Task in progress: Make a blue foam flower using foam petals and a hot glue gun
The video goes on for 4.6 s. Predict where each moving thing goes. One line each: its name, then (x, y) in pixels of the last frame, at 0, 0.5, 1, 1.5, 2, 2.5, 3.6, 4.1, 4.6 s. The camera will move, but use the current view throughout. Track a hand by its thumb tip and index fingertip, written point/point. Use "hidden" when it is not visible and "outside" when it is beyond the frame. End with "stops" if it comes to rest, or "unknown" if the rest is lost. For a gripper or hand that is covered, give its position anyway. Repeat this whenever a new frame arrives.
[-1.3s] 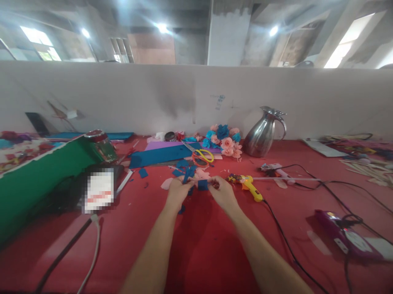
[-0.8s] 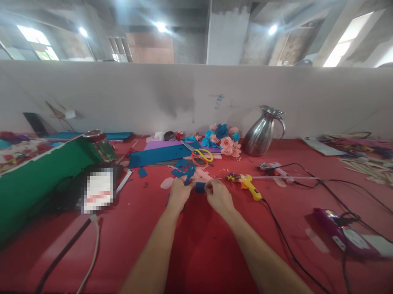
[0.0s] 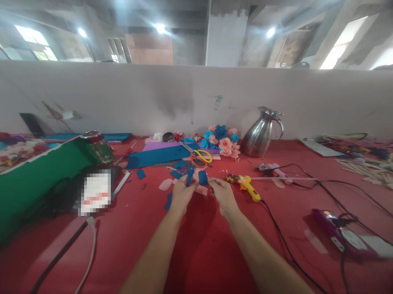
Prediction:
blue foam petal: (203, 178) (200, 175) (200, 179) (198, 181) (198, 182) (201, 182) (191, 185) (195, 189) (195, 189)
blue foam petal: hidden hidden hidden hidden hidden hidden (208, 178) (203, 177) (199, 179)
left hand: (200, 182)/(197, 177) (203, 179)/(202, 179) (202, 179)/(201, 180) (201, 180)/(197, 173) (202, 181)/(198, 174) (201, 180)/(202, 180) (191, 183)/(192, 180) (203, 179)/(199, 181) (201, 178)/(196, 179)

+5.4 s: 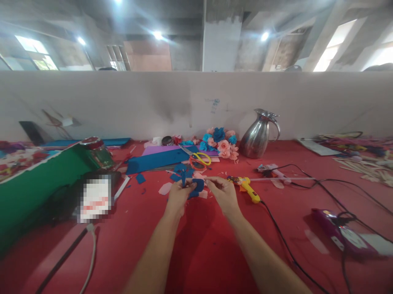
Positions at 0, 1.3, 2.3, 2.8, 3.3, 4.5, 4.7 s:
blue foam petal: (198, 185) (202, 206) (204, 185) (201, 186) (200, 185) (196, 183) (197, 183)
right hand: (207, 181)/(204, 179) (204, 202)/(203, 198) (207, 182)/(209, 181) (205, 185)/(201, 184) (207, 182)/(204, 185) (203, 191)/(200, 192) (205, 189)/(203, 190)

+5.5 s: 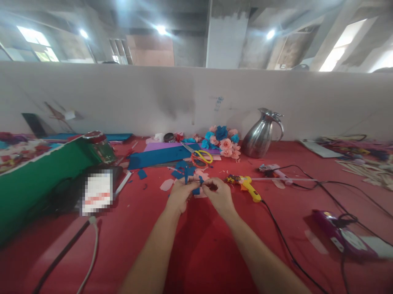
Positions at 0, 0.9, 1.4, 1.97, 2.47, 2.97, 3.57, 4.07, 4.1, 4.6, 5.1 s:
yellow hot glue gun: (247, 185) (247, 185) (247, 185) (247, 185) (246, 183) (250, 187) (256, 193) (248, 210) (248, 210) (246, 206) (257, 196)
blue foam flower bud on a stem: (186, 175) (184, 174) (194, 179) (188, 176) (202, 182) (207, 186) (208, 185) (211, 187) stops
blue foam petal: (196, 191) (194, 191) (198, 202) (198, 202) (198, 202) hidden hidden hidden hidden hidden hidden
blue foam petal: (201, 180) (200, 182) (202, 183) (202, 182) (216, 206) stops
left hand: (202, 183)/(199, 180) (200, 183)/(196, 178) (206, 185)/(204, 180) (207, 182)/(202, 181) (215, 193)/(210, 192) (217, 201)/(213, 199) (214, 202)/(210, 199) stops
right hand: (205, 187)/(203, 187) (205, 187)/(205, 183) (210, 185)/(208, 176) (204, 187)/(203, 186) (245, 184)/(247, 183) unknown

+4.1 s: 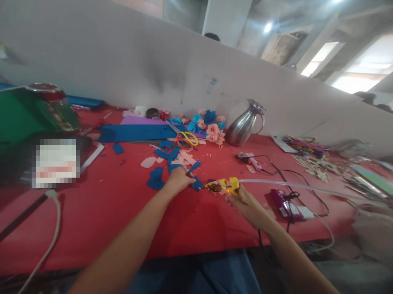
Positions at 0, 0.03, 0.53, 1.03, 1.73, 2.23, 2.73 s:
yellow hot glue gun: (227, 186) (227, 186) (225, 183) (235, 176) (243, 171) (221, 186) (230, 178)
left hand: (194, 181)/(192, 180) (194, 181)/(192, 180) (194, 183)/(193, 180) (193, 183)/(192, 180) (193, 182)/(192, 180) (194, 183)/(193, 181) (196, 180)/(198, 172)
right hand: (228, 194)/(228, 193) (228, 194)/(228, 193) (225, 192)/(225, 190) (232, 185)/(234, 185) (239, 177)/(243, 180) (222, 193)/(220, 189) (229, 184)/(228, 185)

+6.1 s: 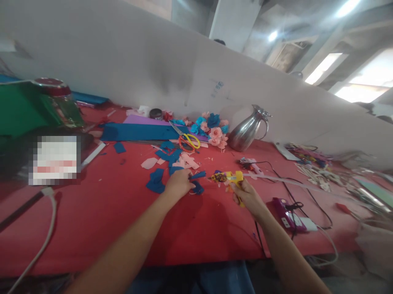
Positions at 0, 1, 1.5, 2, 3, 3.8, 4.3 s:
blue foam flower bud on a stem: (199, 176) (183, 150) (196, 155) (198, 158) stops
blue foam petal: (198, 189) (199, 170) (211, 160) (209, 161) (205, 162) (202, 160) (203, 159)
left hand: (192, 186)/(192, 182) (185, 155)/(187, 160) (197, 163)/(194, 164) (201, 168)/(197, 168) (201, 170)/(197, 169) (200, 168)/(194, 166) (199, 168)/(195, 167)
right hand: (229, 180)/(229, 182) (199, 168)/(198, 168) (211, 158)/(212, 159) (209, 158)/(210, 161) (207, 159)/(207, 162) (211, 159)/(210, 160) (199, 163)/(198, 164)

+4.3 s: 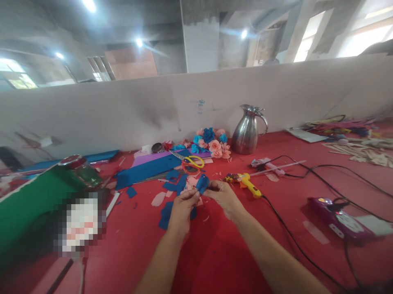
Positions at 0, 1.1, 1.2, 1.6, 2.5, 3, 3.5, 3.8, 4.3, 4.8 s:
right hand: (200, 190)/(201, 190) (199, 193)/(198, 189) (200, 192)/(198, 188) (204, 186)/(207, 184) (200, 191)/(203, 190) (202, 189)/(203, 190) (202, 189)/(202, 188) (203, 190)/(202, 189) (204, 189)/(205, 190) (202, 191)/(201, 189)

